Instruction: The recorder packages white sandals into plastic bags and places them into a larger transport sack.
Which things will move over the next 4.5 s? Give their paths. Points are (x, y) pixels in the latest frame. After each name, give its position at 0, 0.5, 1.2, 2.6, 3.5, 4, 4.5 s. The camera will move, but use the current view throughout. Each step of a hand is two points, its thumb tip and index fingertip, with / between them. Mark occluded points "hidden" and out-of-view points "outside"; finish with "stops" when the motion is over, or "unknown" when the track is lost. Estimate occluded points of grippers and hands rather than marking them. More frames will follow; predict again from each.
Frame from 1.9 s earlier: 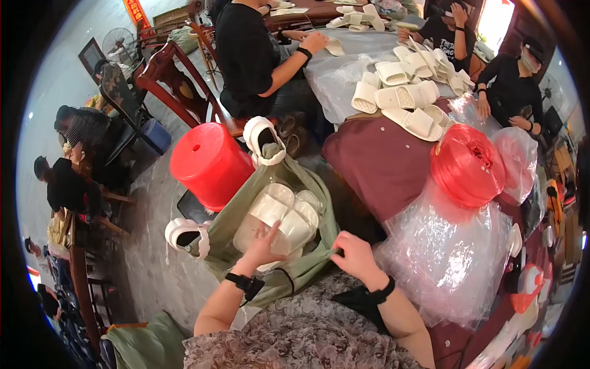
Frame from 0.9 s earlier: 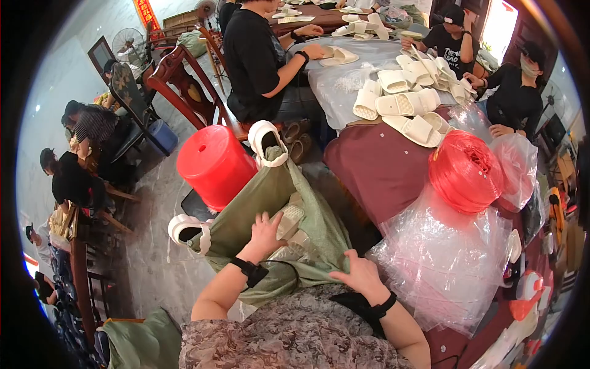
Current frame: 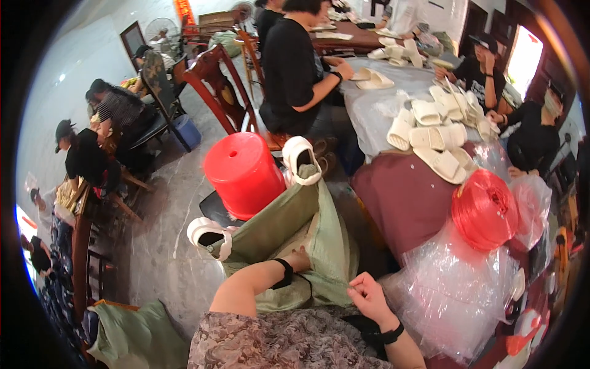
bagged pair of white sandals: (299, 245) (312, 245) hidden hidden hidden hidden hidden
pair of white sandals: (446, 164) (446, 164) (446, 164) (451, 175) (475, 294) (468, 286) (468, 283)
green woven sack: (293, 249) (291, 265) (379, 269) stops
left hand: (309, 268)/(311, 258) (308, 270)/(316, 259) (443, 216)/(440, 201) (452, 163)/(447, 151) (446, 293)/(461, 269) (440, 298)/(447, 264) (438, 293)/(444, 259)
right hand: (350, 291)/(354, 287) (361, 311)/(365, 295) (462, 332)/(469, 327) (472, 333)/(482, 322) (437, 347)/(446, 337) (440, 339)/(444, 335) (438, 338)/(443, 333)

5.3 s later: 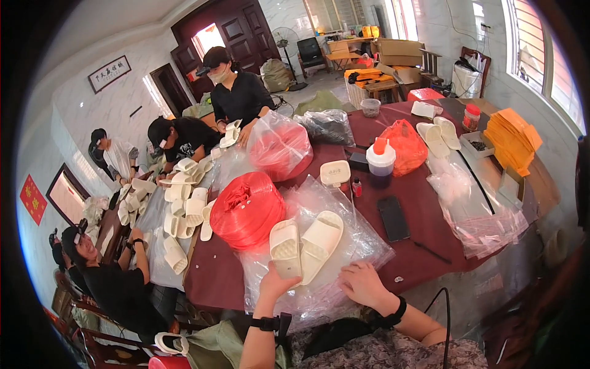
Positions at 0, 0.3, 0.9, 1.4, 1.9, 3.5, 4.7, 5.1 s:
pair of white sandals: (305, 246) (300, 250) (297, 251) (299, 257) (296, 257) (324, 312) (289, 284) (297, 275)
clear plastic bag: hidden hidden hidden hidden (307, 259) (293, 261) (284, 279) (300, 282)
left hand: (299, 279)/(276, 264) (306, 282)/(279, 270) (301, 285)/(282, 267) (305, 290)/(284, 273) (311, 304)/(293, 281) (282, 303)/(284, 290) (306, 313)/(310, 292) (301, 353)/(293, 315)
right hand: (344, 283)/(341, 277) (322, 268)/(332, 268) (317, 253)/(329, 248) (339, 256)/(341, 246) (300, 256)/(312, 253) (349, 304)/(340, 296) (307, 288)/(310, 285) (308, 276)/(317, 273)

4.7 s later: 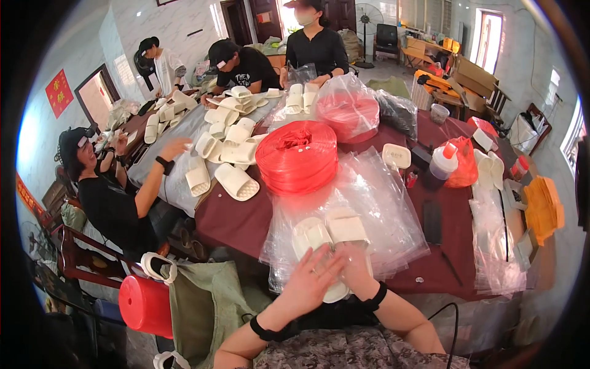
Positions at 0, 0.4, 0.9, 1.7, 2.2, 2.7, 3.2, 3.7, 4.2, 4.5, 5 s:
pair of white sandals: (330, 245) (341, 240) (344, 229) (330, 237) (190, 252) (204, 319) (204, 313) (199, 310) stops
clear plastic bag: (330, 238) (347, 248) (354, 256) (337, 255) (203, 278) (208, 333) (209, 323) (201, 315) stops
left hand: (331, 282)/(346, 261) (319, 323)/(323, 279) (331, 286)/(328, 264) (319, 265)/(329, 267) (192, 295)/(190, 295) (209, 342)/(207, 342) (214, 337)/(211, 337) (212, 326)/(189, 329) (244, 221)/(219, 201) (250, 174)/(227, 164) (246, 179)/(236, 171)
right hand: (333, 256)/(337, 254) (343, 244)/(350, 245) (348, 233)/(355, 229) (346, 306)/(336, 283) (367, 244)/(364, 237) (362, 249)/(359, 243) (362, 249)/(360, 244) (362, 249)/(360, 244) (359, 251)/(359, 245) (360, 251)/(358, 245) (356, 254)/(356, 249)

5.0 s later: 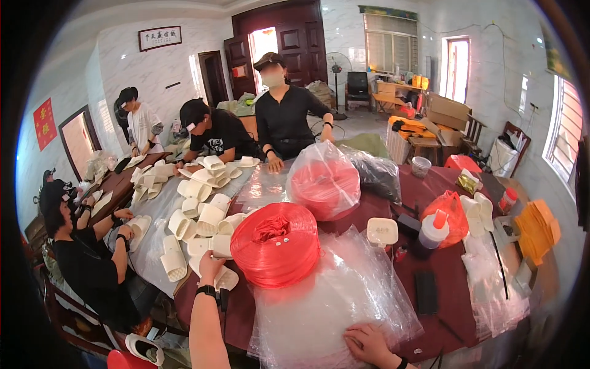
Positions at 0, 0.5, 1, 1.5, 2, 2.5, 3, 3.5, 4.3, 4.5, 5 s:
pair of white sandals: (214, 262) (208, 288) (330, 319) (339, 310) (339, 312) (337, 306) (361, 319) (342, 342) (358, 361) (353, 359) (338, 336)
left hand: (225, 261)/(214, 252) (200, 285)/(199, 280) (303, 310)/(315, 302) (331, 341)/(326, 320) (335, 354)/(329, 327) (333, 356)/(323, 327) (323, 353)/(324, 339) (359, 337)/(366, 322) (320, 330)/(323, 321) (322, 336)/(325, 327) (321, 344)/(331, 334)
right hand: (348, 340)/(348, 334) (350, 338)/(349, 333) (347, 337)/(346, 328) (353, 338)/(350, 325) (370, 330)/(371, 323) (336, 300)/(346, 305) (375, 313)/(376, 317) (351, 346)/(354, 346) (368, 364)/(372, 360) (362, 360)/(370, 358) (338, 337)/(346, 337)

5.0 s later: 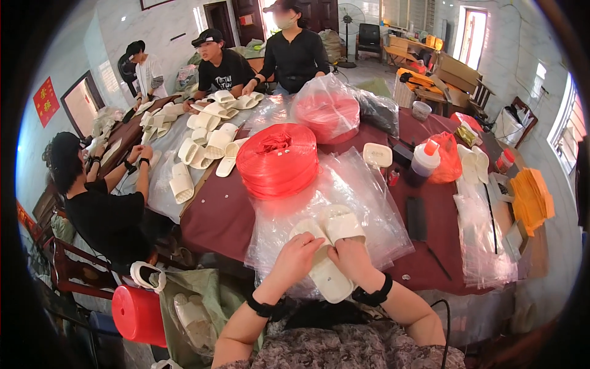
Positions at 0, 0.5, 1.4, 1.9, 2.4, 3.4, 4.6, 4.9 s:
pair of white sandals: (330, 247) (328, 252) (319, 246) (320, 246) (314, 231) (316, 242) (173, 304) (195, 312)
clear plastic bag: (323, 235) (320, 237) (314, 241) (318, 251) (314, 251) (317, 256) (183, 322) (204, 326)
left hand: (314, 251)/(323, 240) (318, 268)/(333, 245) (278, 266)/(260, 246) (314, 300)/(325, 282) (288, 303)/(308, 282) (294, 278)/(289, 260) (185, 333)/(175, 327) (214, 333)/(203, 330)
right hand: (330, 249)/(339, 252) (330, 260)/(338, 261) (326, 255)/(329, 248) (325, 245)/(333, 248) (319, 267)/(317, 247) (340, 272)/(350, 250) (340, 257)/(341, 236) (341, 258)/(341, 238)

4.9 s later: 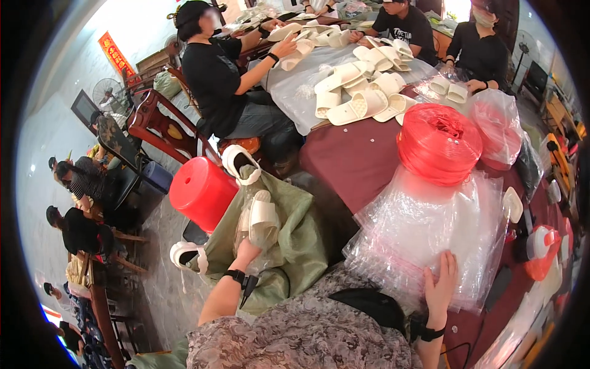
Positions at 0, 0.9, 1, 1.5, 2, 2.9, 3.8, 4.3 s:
pair of white sandals: (259, 220) (266, 220) (240, 221) (265, 223) stops
clear plastic bag: (257, 235) (262, 232) (237, 233) (271, 236) stops
drink bottle with white lid and orange flip cap: (537, 244) (537, 244) (537, 244) (537, 244) (537, 244) (537, 244) (541, 254) (527, 277)
left hand: (261, 248)/(253, 238) (262, 243)/(260, 228) (261, 241)/(254, 224) (285, 307)/(286, 303) (299, 298)/(297, 292) (312, 285)/(306, 280) (350, 279)/(345, 275) (485, 318)/(519, 245)
right hand: (430, 271)/(445, 254) (425, 269)/(441, 253) (422, 267)/(437, 250) (410, 354)/(412, 350) (399, 358)/(401, 354) (437, 349)/(432, 347) (537, 247)/(555, 254) (522, 287)/(555, 255)

